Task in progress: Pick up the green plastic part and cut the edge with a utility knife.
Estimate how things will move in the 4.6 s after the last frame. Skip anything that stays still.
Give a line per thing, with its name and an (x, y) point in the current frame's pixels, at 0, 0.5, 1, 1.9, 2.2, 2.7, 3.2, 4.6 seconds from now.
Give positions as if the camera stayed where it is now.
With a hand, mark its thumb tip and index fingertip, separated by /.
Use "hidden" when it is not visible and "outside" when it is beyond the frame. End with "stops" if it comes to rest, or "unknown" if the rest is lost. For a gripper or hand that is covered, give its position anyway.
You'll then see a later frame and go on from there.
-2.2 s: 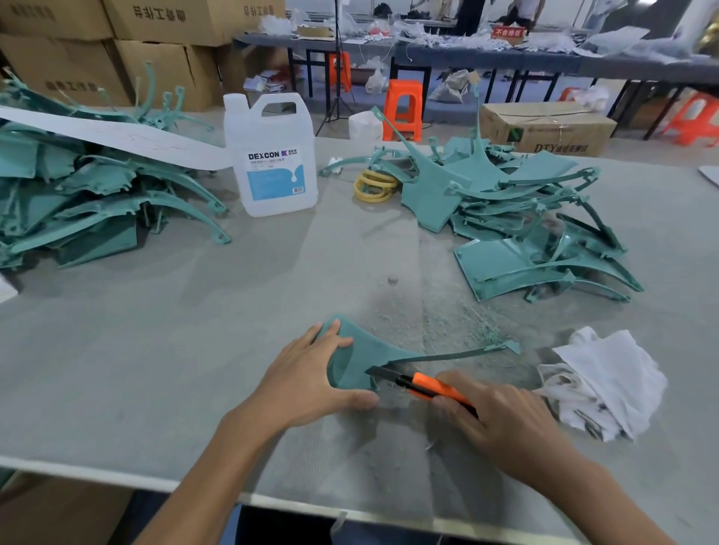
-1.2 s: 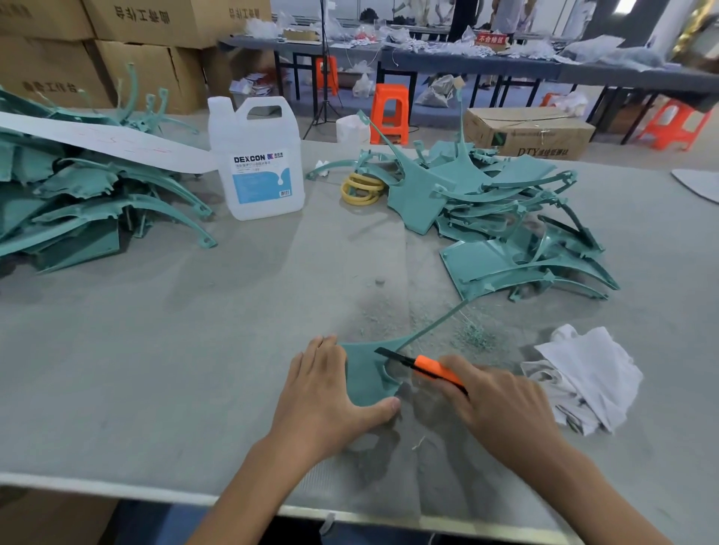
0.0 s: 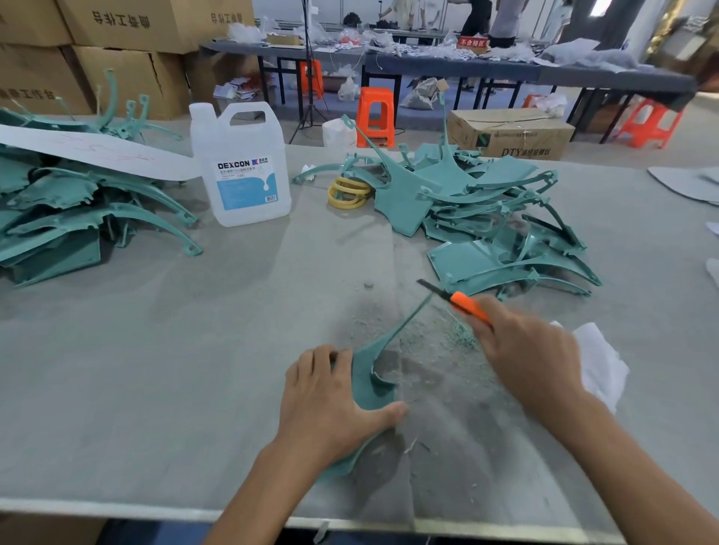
green plastic part with long curved arm: (368, 382) (369, 382) (367, 382) (363, 391) (311, 376) (277, 320) (280, 326) (256, 305)
orange utility knife: (463, 302) (459, 297) (429, 330) (459, 270) (484, 272) (442, 339) (412, 358) (434, 355)
left hand: (404, 405)/(355, 356) (405, 404)/(354, 353) (405, 403)/(352, 349) (394, 407)/(363, 343) (500, 494)/(502, 453) (336, 352)/(340, 358) (327, 367)/(323, 377) (332, 353)/(336, 355)
right hand: (465, 314)/(474, 314) (462, 297)/(479, 301) (433, 343)/(434, 331) (431, 280)/(437, 275) (452, 274)/(453, 275) (431, 338)/(429, 345) (415, 371)/(413, 343) (399, 363)/(416, 363)

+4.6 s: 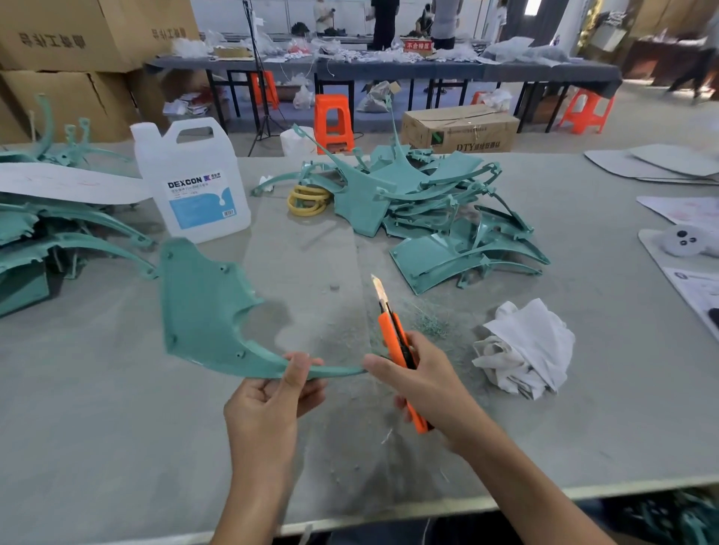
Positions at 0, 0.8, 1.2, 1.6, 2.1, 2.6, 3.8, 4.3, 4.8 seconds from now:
green plastic part with long curved arm: (216, 320) (285, 343) (259, 343) (283, 360) (292, 359) (305, 357) (298, 360) (294, 360) (292, 360)
orange utility knife: (398, 346) (455, 340) (448, 336) (348, 341) (359, 373) (348, 308) (346, 385) (341, 373) (339, 379)
left hand: (298, 358)/(304, 360) (272, 418)/(244, 353) (223, 382)/(219, 388) (285, 374)/(274, 347) (297, 379)/(280, 338) (294, 385)/(283, 339) (294, 381)/(293, 344) (291, 374)/(299, 342) (290, 374)/(301, 355)
right hand: (364, 358)/(382, 356) (433, 312)/(422, 324) (441, 292)/(415, 319) (355, 361)/(339, 331) (367, 390)/(363, 375) (354, 313)/(360, 310) (356, 403)/(352, 399) (351, 384)/(345, 385) (349, 390)/(347, 391)

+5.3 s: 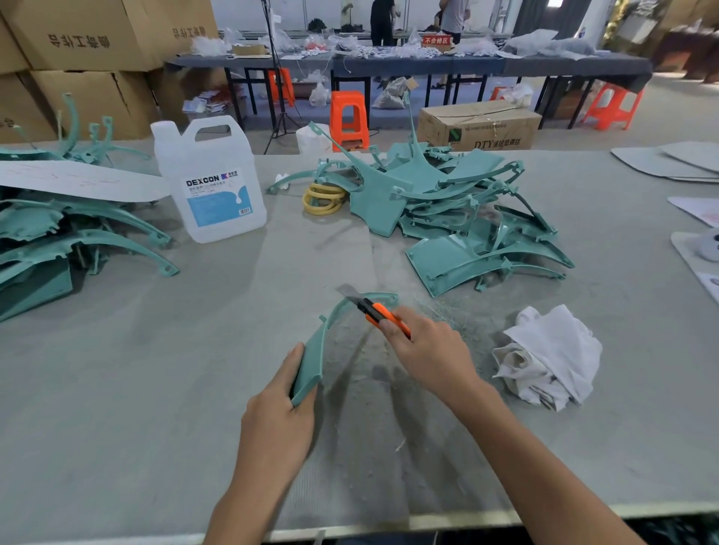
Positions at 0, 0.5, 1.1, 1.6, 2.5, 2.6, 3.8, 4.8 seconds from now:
green plastic part with long curved arm: (312, 357) (315, 356) (320, 359) (320, 366) (393, 307) (410, 310) (320, 326) (321, 324)
orange utility knife: (380, 315) (432, 300) (432, 298) (434, 302) (512, 322) (538, 326) (385, 402) (391, 388)
left hand: (309, 376)/(300, 341) (311, 379)/(299, 341) (313, 386)/(302, 342) (324, 401)/(308, 344) (373, 372)/(322, 268) (392, 376)/(338, 267) (306, 280)/(298, 308) (300, 284)/(299, 306)
right hand: (383, 318)/(392, 330) (436, 300)/(449, 317) (438, 296)/(455, 306) (439, 299)/(456, 313) (439, 337)/(458, 336) (460, 345)/(474, 336) (367, 390)/(361, 392) (366, 353)/(350, 339)

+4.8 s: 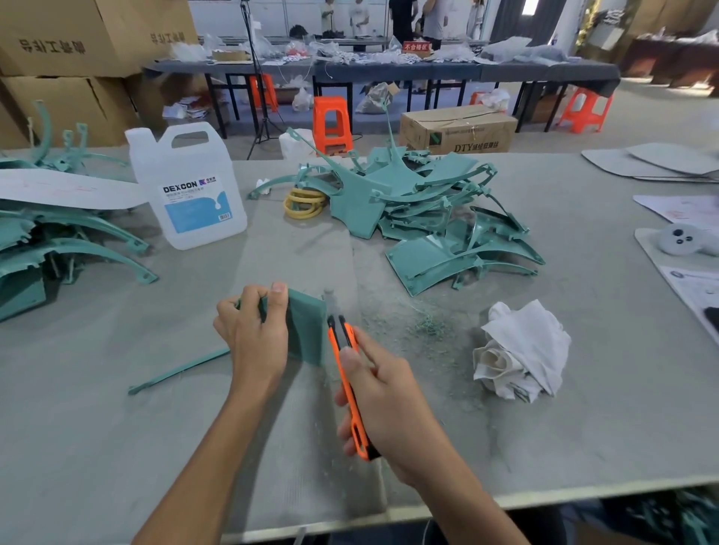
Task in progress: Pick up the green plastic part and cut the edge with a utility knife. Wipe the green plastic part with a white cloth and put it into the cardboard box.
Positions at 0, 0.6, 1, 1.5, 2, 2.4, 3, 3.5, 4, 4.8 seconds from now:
green plastic part with long curved arm: (300, 326) (297, 329) (297, 330) (299, 328) (297, 332) (254, 362) (276, 366) (244, 338) (239, 309) (271, 287)
orange utility knife: (349, 376) (367, 388) (378, 355) (343, 423) (383, 359) (392, 386) stops
white cloth: (522, 351) (522, 351) (522, 351) (522, 351) (522, 351) (522, 331) (426, 311) (321, 423) (292, 426) (265, 341)
left hand: (277, 287)/(278, 309) (276, 288)/(278, 313) (272, 290)/(277, 311) (273, 291)/(275, 307) (274, 294)/(275, 313) (274, 352)/(214, 326) (239, 346)/(246, 321) (194, 319)/(209, 298) (197, 297)/(201, 277) (240, 314)/(317, 314)
right hand: (341, 351)/(324, 338) (363, 361)/(342, 350) (369, 328)/(349, 314) (342, 396)/(331, 392) (389, 363)/(391, 355) (469, 353)/(486, 320) (434, 309)/(432, 308) (348, 413)/(334, 405) (309, 395)/(321, 399) (278, 379)/(263, 330)

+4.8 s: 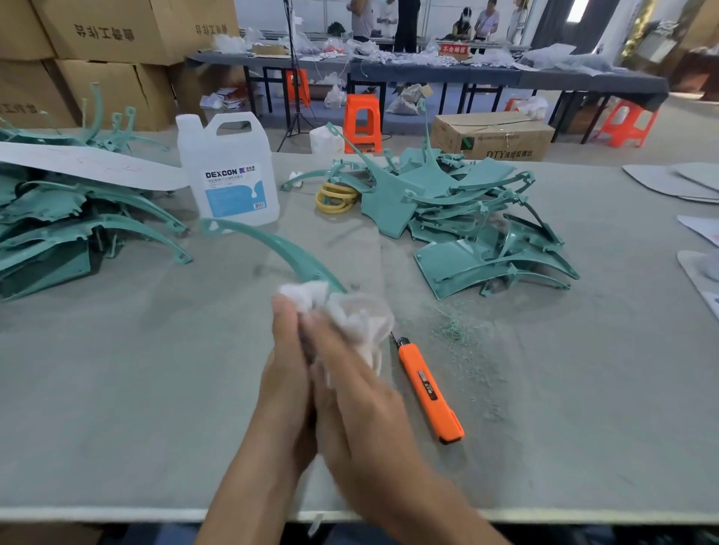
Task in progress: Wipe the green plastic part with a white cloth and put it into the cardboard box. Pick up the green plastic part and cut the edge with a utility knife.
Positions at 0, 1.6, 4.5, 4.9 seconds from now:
green plastic part with long curved arm: (312, 275) (334, 327) hidden hidden
white cloth: (343, 320) (411, 317) hidden hidden
left hand: (282, 298)/(354, 306) (357, 359)/(358, 340) unknown
right hand: (314, 365)/(302, 316) (416, 292)/(405, 301) unknown

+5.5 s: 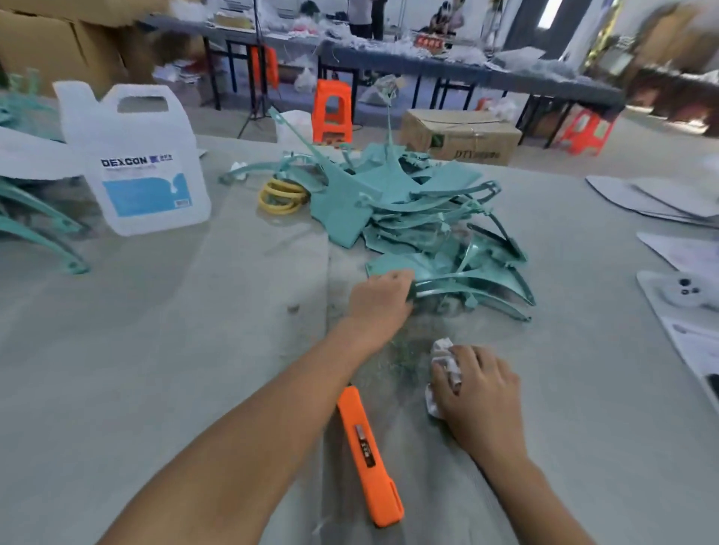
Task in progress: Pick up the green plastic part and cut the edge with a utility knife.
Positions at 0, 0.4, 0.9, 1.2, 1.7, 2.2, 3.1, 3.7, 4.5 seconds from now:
orange utility knife: (366, 447) (366, 447) (366, 447) (352, 420) (396, 425) (362, 482) (304, 447) (326, 411) (259, 456)
white cloth: (444, 373) (445, 375) (456, 370) (459, 380) stops
green plastic part with long curved arm: (418, 278) (371, 256) (173, 344) (164, 439) (245, 426) (238, 454) (215, 429) (205, 408) (204, 400)
left hand: (407, 299)/(404, 281) (325, 245)/(322, 225) (147, 301)/(145, 301) (148, 417)/(125, 395) (275, 476)/(254, 378) (264, 528)/(228, 393) (238, 467)/(233, 390) (205, 423)/(198, 427) (210, 420)/(193, 449)
right hand: (443, 369)/(451, 370) (445, 372)/(457, 368) (441, 370)/(473, 339) (347, 439)/(369, 428) (410, 449)/(393, 429) (375, 518)/(380, 501) (320, 466)/(338, 468) (334, 436)/(342, 444) (270, 484)/(285, 468)

